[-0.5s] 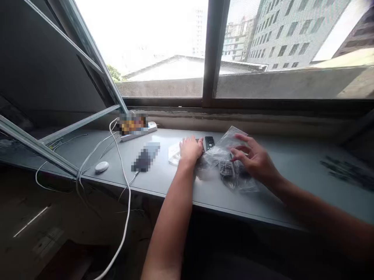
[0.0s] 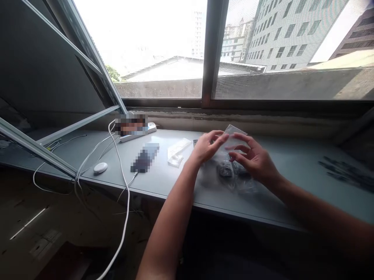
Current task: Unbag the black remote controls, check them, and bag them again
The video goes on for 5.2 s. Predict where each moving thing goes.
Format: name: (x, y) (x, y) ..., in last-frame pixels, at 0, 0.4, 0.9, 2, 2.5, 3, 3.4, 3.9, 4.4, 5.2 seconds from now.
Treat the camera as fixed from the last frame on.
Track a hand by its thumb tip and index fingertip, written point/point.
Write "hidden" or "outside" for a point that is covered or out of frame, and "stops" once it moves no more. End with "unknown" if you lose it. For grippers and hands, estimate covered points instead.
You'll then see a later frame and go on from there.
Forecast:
clear plastic sleeve bag: (227, 142) (227, 140) (219, 138) (212, 138) (200, 134) (209, 132) (213, 135) (212, 138) (215, 140) (219, 141)
left hand: (227, 136)/(227, 135) (233, 138)/(232, 142) (213, 124)/(215, 123) (222, 136)/(225, 137) (218, 129)/(220, 129) (220, 133)/(218, 135) (226, 137)/(224, 139) (230, 139)/(232, 146) (232, 142)/(234, 150) (223, 138)/(227, 142)
right hand: (231, 153)/(233, 136) (237, 150)/(244, 128) (228, 153)/(230, 152) (232, 152)/(223, 143) (229, 155)/(222, 144) (230, 154)/(222, 145) (227, 157)/(221, 146) (228, 157)/(221, 147) (230, 155)/(225, 151) (232, 154)/(226, 148)

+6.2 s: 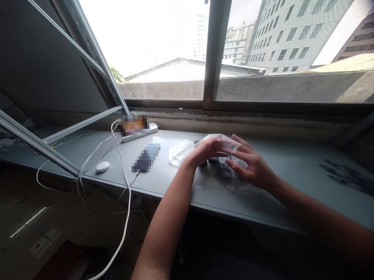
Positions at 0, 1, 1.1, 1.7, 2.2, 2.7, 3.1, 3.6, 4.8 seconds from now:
clear plastic sleeve bag: (221, 142) (215, 141) (214, 140) (209, 137) (206, 135) (198, 133) (199, 134) (200, 135) (196, 135)
black remote control: (213, 160) (213, 160) (213, 160) (213, 160) (213, 160) (213, 160) (213, 160) (212, 158) (244, 149)
left hand: (223, 139)/(230, 140) (197, 128)/(206, 127) (195, 129)/(204, 127) (182, 128)/(194, 124) (208, 130)/(213, 127) (197, 126)/(201, 122) (197, 125)/(202, 124) (198, 126)/(202, 125) (194, 129)/(198, 127)
right hand: (227, 162)/(219, 150) (229, 161)/(221, 152) (230, 160)/(223, 152) (236, 153)/(228, 151) (231, 158)/(227, 143) (222, 165)/(215, 154) (218, 166)/(212, 159) (209, 159)/(205, 150) (239, 142)/(236, 142)

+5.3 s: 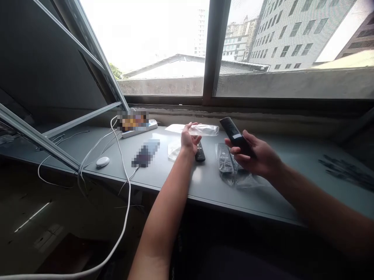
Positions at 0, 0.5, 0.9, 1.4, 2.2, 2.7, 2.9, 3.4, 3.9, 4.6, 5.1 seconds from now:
black remote control: (237, 138) (238, 144) (243, 141) (237, 143) (239, 143) (234, 144) (235, 141) (231, 138) (233, 145) (232, 131) (227, 134)
left hand: (192, 123)/(196, 123) (192, 123)/(196, 122) (191, 123)/(196, 123) (191, 123)/(196, 122) (191, 123)/(196, 123) (192, 123)/(195, 122) (191, 123)/(196, 123) (191, 123)/(196, 122) (192, 123)/(197, 123) (193, 123)/(197, 123) (184, 122)/(188, 121)
right hand: (241, 133)/(232, 135) (240, 136)/(226, 134) (242, 134)/(231, 134) (242, 135)/(230, 136) (240, 140)/(229, 136) (237, 139)/(228, 139) (236, 139)/(228, 138) (233, 142)/(231, 136) (227, 147)/(230, 139) (230, 141)/(229, 133) (231, 139)/(229, 134)

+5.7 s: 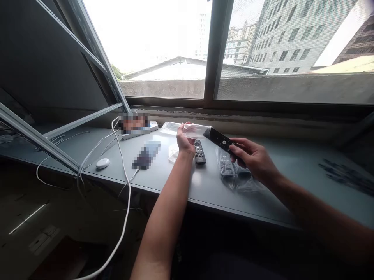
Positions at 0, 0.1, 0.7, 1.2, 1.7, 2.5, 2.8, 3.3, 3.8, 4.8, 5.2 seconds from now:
clear plastic sleeve bag: (187, 129) (189, 129) (192, 122) (207, 124) (215, 128) (208, 126) (213, 126) (228, 122) (260, 128) (233, 139) (231, 150)
black remote control: (224, 142) (224, 142) (218, 139) (217, 136) (218, 136) (211, 132) (215, 133) (228, 122) (260, 128) (234, 139) (231, 150)
left hand: (184, 123)/(189, 122) (191, 121)/(196, 122) (209, 123)/(210, 124) (224, 132)/(224, 137) (233, 143)/(231, 146) (223, 141)/(222, 135) (222, 144)/(225, 137) (219, 150)/(226, 148) (231, 149)/(232, 152) (220, 135)/(217, 138) (219, 131)/(218, 139)
right hand: (229, 146)/(226, 142) (229, 146)/(226, 142) (226, 147)/(225, 147) (224, 152)/(224, 143) (223, 156)/(227, 147) (229, 146)/(231, 145) (230, 145)/(231, 146) (229, 145)/(230, 137) (233, 143)/(230, 144) (240, 135)/(233, 143) (232, 143)/(225, 146)

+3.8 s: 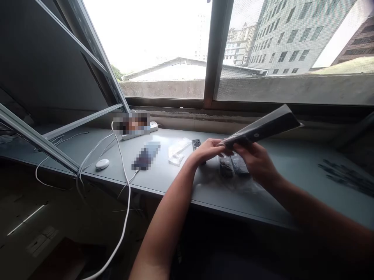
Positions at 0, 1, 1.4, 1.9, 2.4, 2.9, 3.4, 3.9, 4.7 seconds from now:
clear plastic sleeve bag: (260, 129) (233, 140) (231, 151) (224, 145) (224, 141) (220, 144) (218, 146) (217, 157) (214, 158)
black remote control: (260, 129) (234, 140) (231, 151) (224, 145) (226, 141) (222, 145) (218, 146) (217, 157) (214, 154)
left hand: (231, 150)/(232, 153) (220, 135)/(217, 139) (219, 132)/(218, 140) (222, 132)/(222, 135) (221, 129)/(221, 136) (211, 135)/(210, 132) (212, 134)/(208, 132) (214, 142)/(214, 145) (204, 145)/(205, 137)
right hand: (233, 144)/(231, 145) (241, 136)/(233, 143) (233, 143)/(225, 147) (226, 148)/(222, 148) (229, 150)/(228, 139) (229, 145)/(226, 141) (226, 152)/(223, 145) (219, 164)/(218, 164) (216, 176)/(206, 168)

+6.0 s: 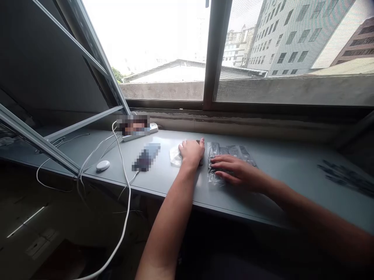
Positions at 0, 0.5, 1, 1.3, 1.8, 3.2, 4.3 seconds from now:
clear plastic sleeve bag: (178, 153) (204, 149) (204, 146) (221, 142) (224, 141) (225, 133) (204, 129)
left hand: (203, 138)/(197, 145) (219, 143)/(226, 124) (227, 146)/(229, 126) (223, 142)/(227, 132) (204, 140)/(209, 133) (204, 124)/(195, 121) (204, 130)/(208, 128)
right hand: (217, 174)/(208, 170) (225, 154)/(232, 130) (230, 148)/(231, 145) (239, 140)/(245, 130) (246, 136)/(251, 131) (251, 136)/(254, 134) (239, 140)/(239, 136)

